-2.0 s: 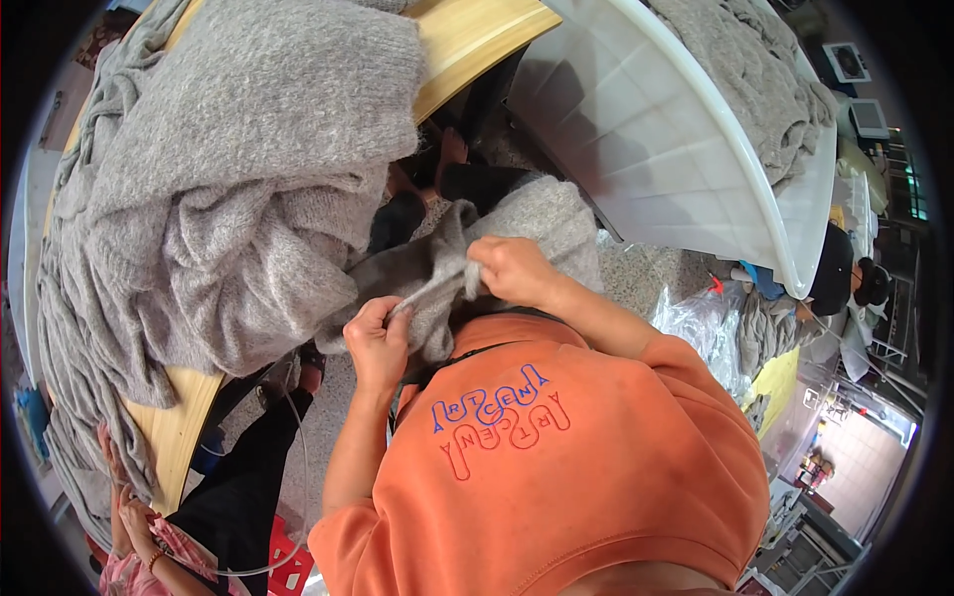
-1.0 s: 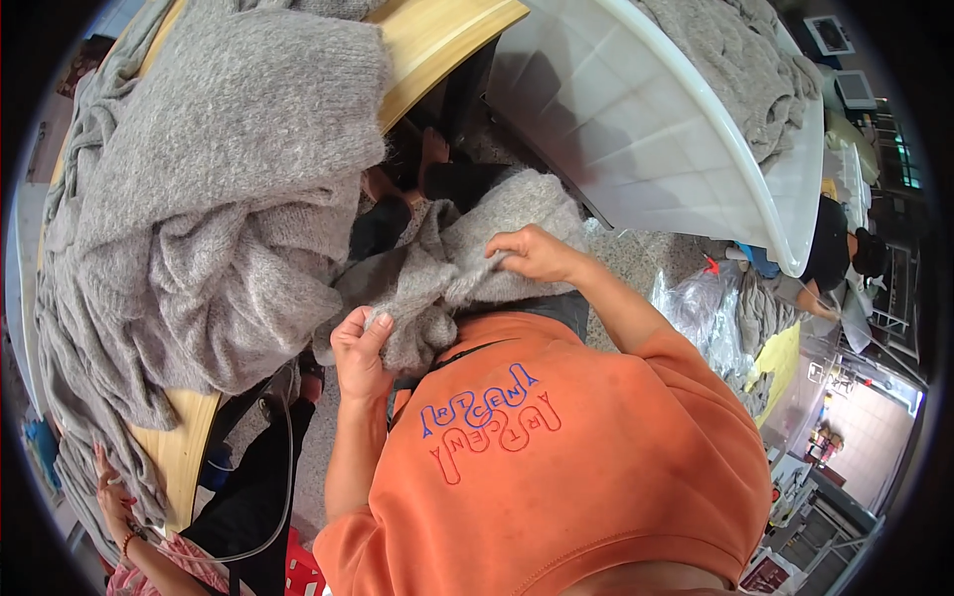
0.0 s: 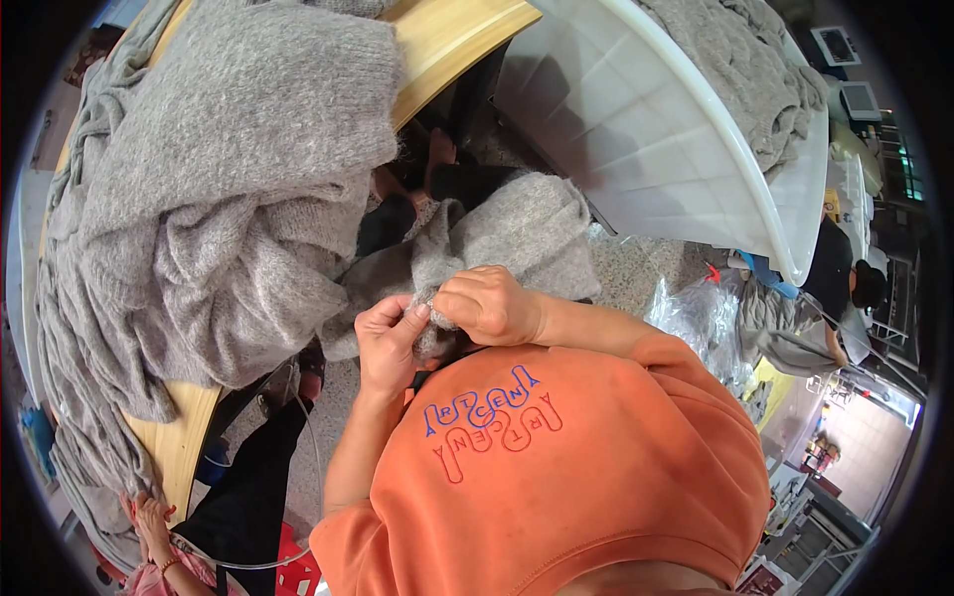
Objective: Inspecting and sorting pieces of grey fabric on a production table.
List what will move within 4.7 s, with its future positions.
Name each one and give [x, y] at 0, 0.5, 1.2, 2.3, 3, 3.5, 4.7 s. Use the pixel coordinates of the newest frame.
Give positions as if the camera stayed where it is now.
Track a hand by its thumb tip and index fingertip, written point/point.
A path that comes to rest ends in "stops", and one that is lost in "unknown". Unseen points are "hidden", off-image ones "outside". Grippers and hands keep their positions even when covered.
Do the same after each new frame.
grey knit cardigan: [477, 250] [476, 250] [475, 250] [489, 213] [737, 59] stops
grey knit cardigan: hidden [197, 121] [197, 121] [197, 121] [197, 121] [239, 60] [336, 374]
left hand: [423, 306]/[430, 306] [421, 310]/[419, 298] [416, 310]/[420, 302] [467, 240]/[462, 215] [764, 393]/[844, 305] [135, 62]/[116, 62] unknown
right hand: [448, 318]/[449, 308] [448, 307]/[427, 295] [453, 302]/[441, 297] [560, 218]/[566, 200] [568, 225]/[577, 196] [527, 261]/[529, 240] [681, 229]/[670, 207]

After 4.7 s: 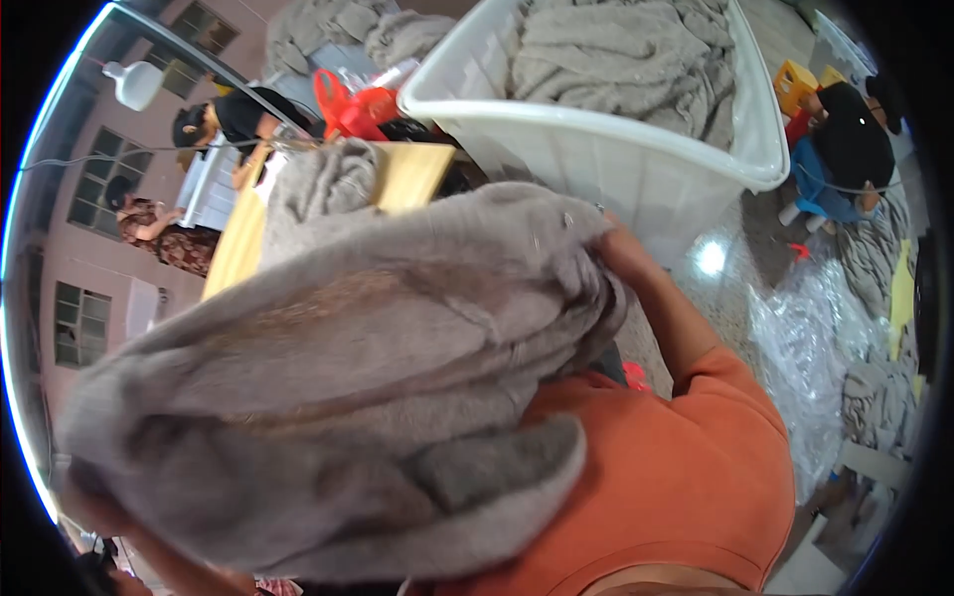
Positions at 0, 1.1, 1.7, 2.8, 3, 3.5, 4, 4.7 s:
grey knit cardigan: [343, 380] [509, 348] [492, 337] [505, 340] [505, 341] [497, 338] stops
left hand: [136, 464]/[126, 453] [430, 412]/[428, 407] [444, 374]/[445, 366] [434, 377]/[435, 370] [434, 378]/[436, 368] [449, 369]/[449, 365] [442, 369]/[442, 366] [444, 377]/[445, 367]
right hand: [574, 235]/[561, 225] [528, 282]/[529, 272] [474, 368]/[457, 359] [514, 364]/[510, 350] [509, 361]/[504, 349] [478, 368]/[465, 363] [455, 383]/[437, 376] [453, 369]/[445, 366]

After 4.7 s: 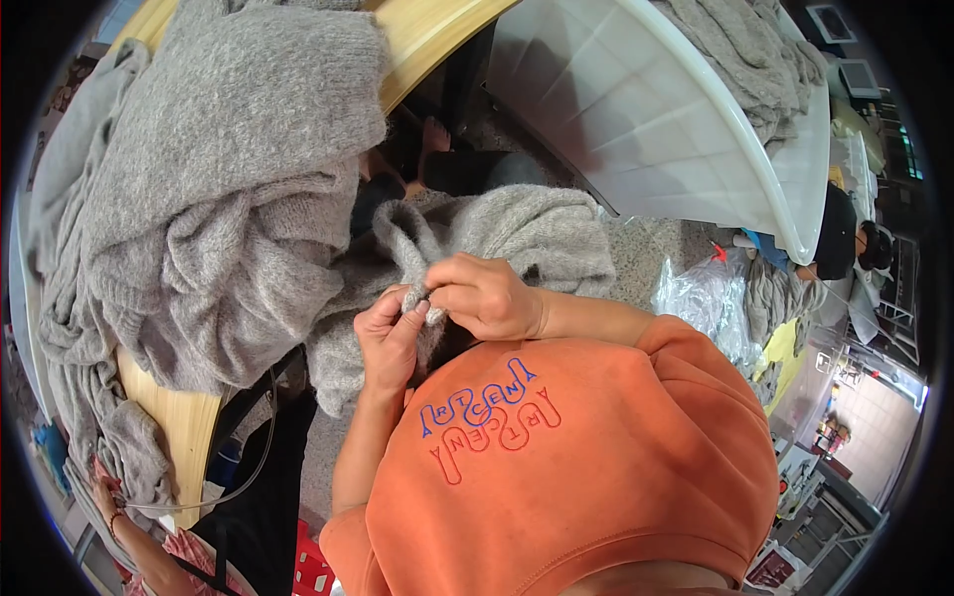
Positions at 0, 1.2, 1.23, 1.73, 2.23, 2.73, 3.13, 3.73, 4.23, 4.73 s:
grey knit cardigan: [470, 246] [452, 263] [453, 261] [466, 243] [457, 247] [453, 255] [466, 246] [464, 237] [463, 238] [453, 236]
left hand: [423, 307]/[427, 293] [409, 310]/[412, 292] [408, 311]/[411, 294] [420, 311]/[425, 311] [390, 304]/[391, 303] [390, 300]/[392, 294] [417, 292]/[424, 290] [418, 302]/[415, 290] [415, 309]/[416, 297] [406, 325]/[415, 311]
right hand: [450, 305]/[444, 301] [466, 258]/[450, 250] [472, 247]/[456, 237] [433, 307]/[429, 300] [469, 277]/[452, 260] [501, 272]/[475, 259] [452, 310]/[444, 306] [449, 293]/[431, 292] [463, 296]/[433, 289] [459, 306]/[433, 300]

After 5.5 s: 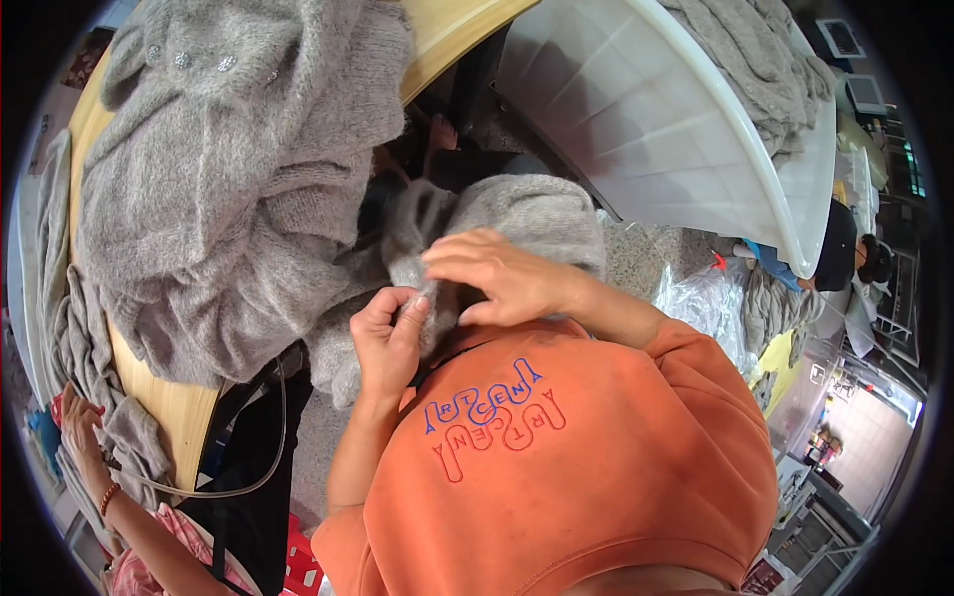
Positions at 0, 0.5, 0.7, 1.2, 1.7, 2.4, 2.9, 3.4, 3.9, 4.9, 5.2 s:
left hand: [422, 298]/[421, 301] [428, 304]/[426, 306] [430, 307]/[431, 312] [369, 309]/[363, 304] [433, 297]/[434, 294] [431, 309]/[426, 299] [424, 312]/[419, 300] [415, 323]/[427, 314] [403, 309]/[402, 308] [369, 308]/[370, 302] [365, 313]/[365, 307]
right hand: [463, 297]/[450, 276] [437, 301]/[436, 296] [433, 300]/[431, 291] [494, 258]/[469, 248] [462, 334]/[445, 326] [463, 305]/[448, 309] [461, 296]/[436, 287] [458, 311]/[445, 297] [483, 273]/[470, 255] [494, 265]/[474, 243] [488, 261]/[470, 232]

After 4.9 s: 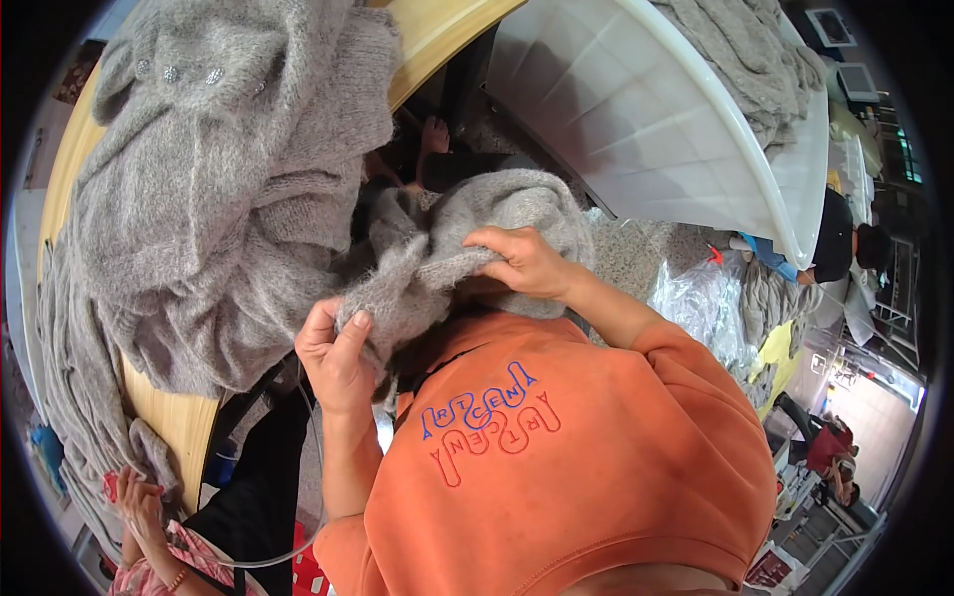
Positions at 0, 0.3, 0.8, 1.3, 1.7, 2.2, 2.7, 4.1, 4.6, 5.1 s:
grey knit cardigan: [447, 256] [446, 255] [440, 256] [434, 259] [449, 253] [455, 253] [453, 251] [455, 240] [490, 197] [784, 37]
left hand: [365, 315]/[365, 309] [361, 319]/[360, 314] [346, 320]/[350, 318] [341, 326]/[347, 328] [370, 314]/[373, 305] [404, 315]/[411, 310] [413, 324]/[406, 314] [424, 334]/[406, 313] [429, 174]/[403, 139] [467, 92]/outside
right hand: [488, 267]/[468, 246] [482, 263]/[464, 235] [472, 269]/[466, 245] [467, 260]/[449, 247] [472, 289]/[450, 283] [442, 330]/[437, 322] [430, 319]/[422, 310] [479, 288]/[460, 272] [563, 183]/[573, 161] [582, 223]/[596, 183]

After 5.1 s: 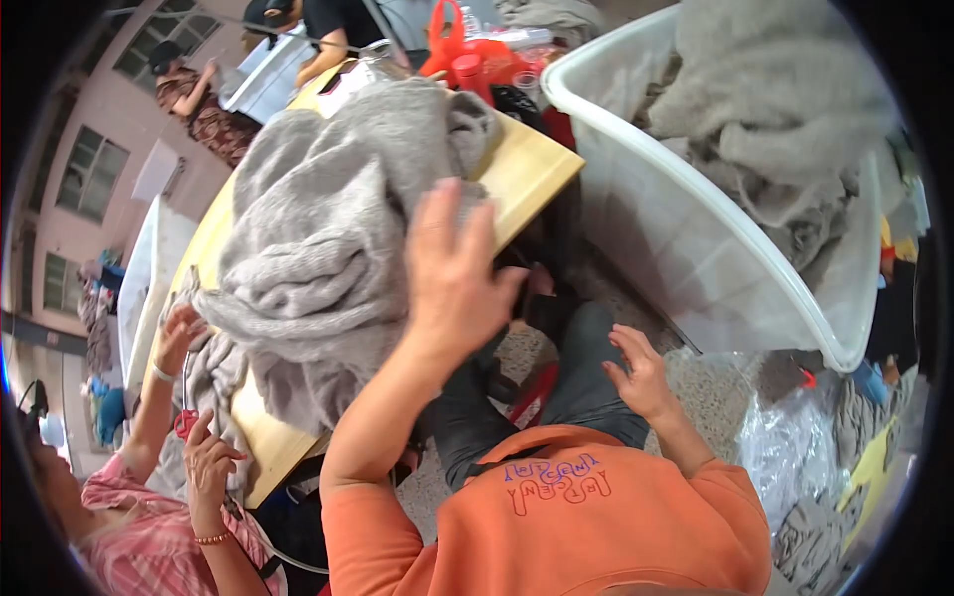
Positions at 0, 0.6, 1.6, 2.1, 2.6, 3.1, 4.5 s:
grey knit cardigan: [328, 238] [338, 227] [416, 290] [461, 352] [667, 385] [533, 411] [527, 403]
left hand: [505, 273]/[491, 208] [249, 290]/[242, 293] [496, 497]/[515, 475] [309, 250]/[307, 240] [531, 446]/[521, 352] [426, 477]/[387, 446] [382, 482]/[375, 467]
right hand: [616, 360]/[623, 328] [533, 398]/[526, 377] [526, 376]/[514, 363] [737, 473]/[714, 479] [772, 563]/[749, 573] [545, 447]/[526, 438] [594, 342]/[598, 328]

